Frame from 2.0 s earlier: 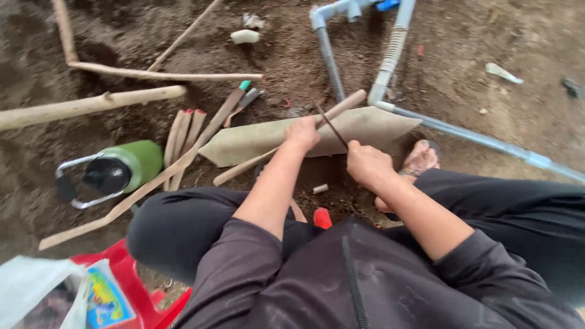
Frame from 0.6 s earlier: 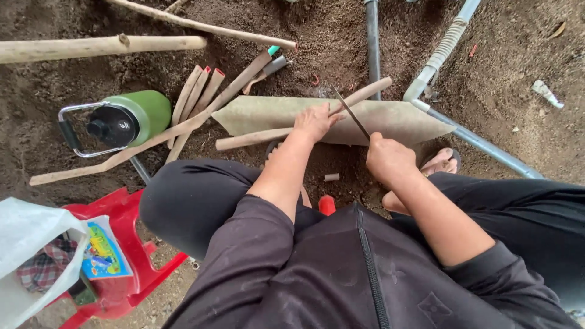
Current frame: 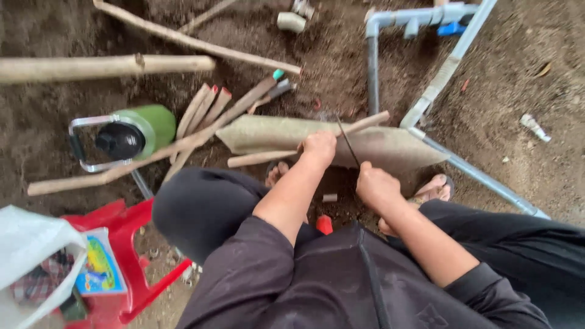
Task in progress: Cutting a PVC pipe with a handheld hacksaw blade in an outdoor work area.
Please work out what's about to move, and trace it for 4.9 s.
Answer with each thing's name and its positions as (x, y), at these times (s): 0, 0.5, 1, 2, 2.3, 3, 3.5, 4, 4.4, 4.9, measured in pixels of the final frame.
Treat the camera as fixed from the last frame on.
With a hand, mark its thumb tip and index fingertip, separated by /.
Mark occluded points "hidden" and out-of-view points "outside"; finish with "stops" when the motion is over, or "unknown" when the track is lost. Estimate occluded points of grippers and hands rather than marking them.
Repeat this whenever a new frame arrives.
hacksaw blade: (348, 143) (347, 142) (342, 131) (348, 142) (344, 144) (339, 137) (341, 140) (342, 152) (347, 141) (341, 143)
left hand: (325, 140)/(323, 144) (327, 138)/(326, 141) (327, 139)/(326, 141) (330, 139)/(326, 141) (334, 139)/(328, 142) (338, 141)/(328, 143) (329, 144)/(325, 147) (327, 142)/(324, 144) (326, 137)/(323, 142) (328, 136)/(325, 140)
right hand: (365, 176)/(369, 175) (360, 176)/(362, 176) (353, 163)/(358, 167) (366, 182)/(369, 184) (358, 174)/(363, 176) (349, 162)/(352, 164) (345, 169)/(350, 172) (352, 188)/(358, 193) (352, 163)/(361, 168) (351, 167)/(358, 170)

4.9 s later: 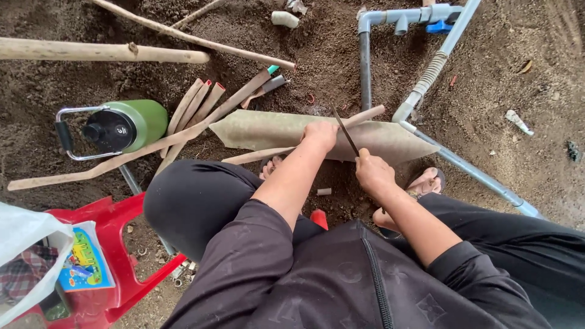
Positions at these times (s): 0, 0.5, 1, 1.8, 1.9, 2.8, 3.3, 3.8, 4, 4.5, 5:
dusty tan PVC pipe length: (305, 142) (306, 141) (305, 135) (312, 140) (317, 136) (312, 134) (311, 133) stops
hacksaw blade: (347, 134) (348, 132) (350, 130) (343, 123) (352, 134) (348, 126) (348, 131) (347, 132) (341, 118) (344, 130) (352, 136)
right hand: (357, 159)/(364, 162) (357, 159)/(364, 164) (361, 160)/(368, 166) (354, 152)/(360, 156) (362, 167)/(367, 170) (355, 151)/(362, 156) (359, 160)/(363, 162) (363, 166)/(364, 166) (354, 149)/(354, 149) (354, 154)/(355, 154) (360, 163)/(361, 162)

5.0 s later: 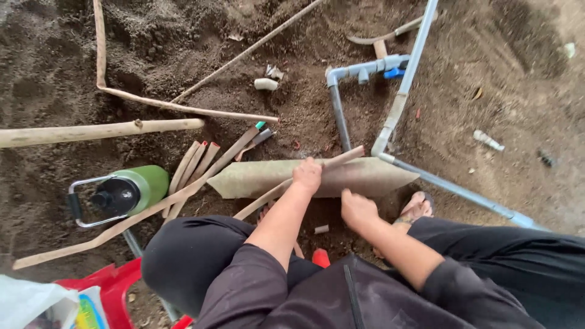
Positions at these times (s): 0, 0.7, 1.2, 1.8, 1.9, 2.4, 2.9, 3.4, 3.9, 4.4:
left hand: (314, 170)/(314, 170) (316, 175)/(314, 171) (314, 174)/(313, 173) (312, 172)/(313, 170) (312, 172)/(313, 170) (312, 172)/(314, 171) (310, 170)/(311, 170) (310, 171)/(312, 169) (312, 171)/(311, 171) (319, 164)/(319, 159)
right hand: (348, 201)/(349, 200) (347, 198)/(349, 199) (344, 198)/(347, 199) (354, 208)/(357, 209) (353, 208)/(357, 209) (353, 209)/(357, 209) (350, 203)/(355, 204) (352, 202)/(357, 203) (344, 197)/(348, 200) (354, 194)/(354, 190)

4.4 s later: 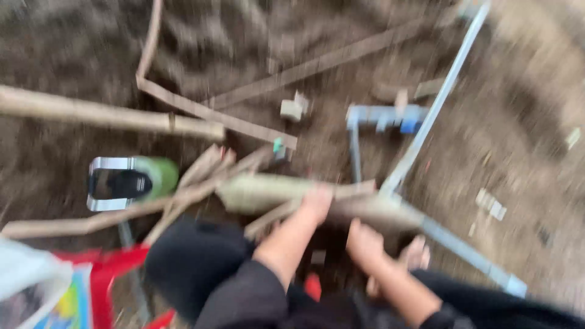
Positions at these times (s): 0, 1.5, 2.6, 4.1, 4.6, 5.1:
dusty tan PVC pipe length: (306, 202) (312, 212) stops
left hand: (326, 200)/(327, 195) (330, 206)/(329, 211) stops
right hand: (356, 235)/(357, 232) (357, 237)/(358, 239) (353, 229)/(355, 228) (356, 241)/(361, 245) (357, 240)/(360, 241) (362, 246)/(363, 247)

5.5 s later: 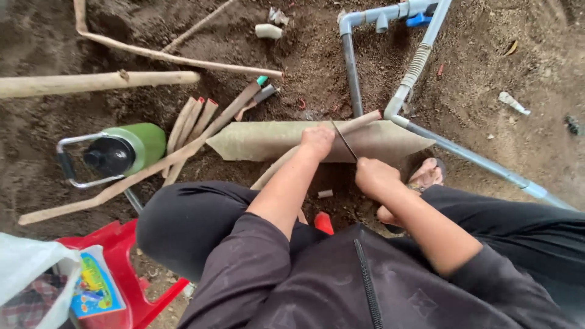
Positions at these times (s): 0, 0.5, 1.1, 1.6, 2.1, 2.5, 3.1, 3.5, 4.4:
hacksaw blade: (345, 141) (348, 137) (337, 130) (359, 135) (338, 135) (333, 128) (338, 134) (336, 128) (350, 141)
right hand: (362, 169)/(362, 168) (370, 168)/(368, 171) (354, 159)/(354, 163) (375, 160)/(378, 166) (355, 161)/(360, 165) (346, 152)/(349, 154) (357, 168)/(357, 167) (351, 158)/(352, 160) (363, 168)/(369, 170)

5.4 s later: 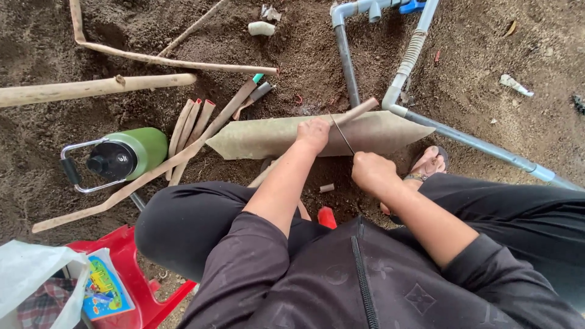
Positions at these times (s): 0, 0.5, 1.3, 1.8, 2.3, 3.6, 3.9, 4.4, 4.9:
dusty tan PVC pipe length: (308, 139) (308, 139) (311, 143) (303, 149) (306, 137) (302, 135) (287, 118) (313, 142) (299, 157)
hacksaw blade: (343, 135) (343, 137) (339, 125) (340, 125) (335, 129) (341, 125) (343, 109) (356, 128) (343, 147)
left hand: (322, 128)/(322, 130) (324, 129)/(325, 132) (329, 133)/(330, 134) (336, 140)/(329, 138) (321, 127)/(319, 130) (327, 124)/(322, 117) (317, 112)/(310, 103) (339, 135)/(329, 128) (334, 152)/(328, 144)
right hand: (356, 166)/(362, 168) (363, 167)/(366, 169) (351, 150)/(356, 150) (351, 153)/(354, 154) (353, 158)/(357, 158) (355, 152)/(360, 152) (365, 166)/(370, 165) (367, 159)/(372, 161) (360, 172)/(365, 172)

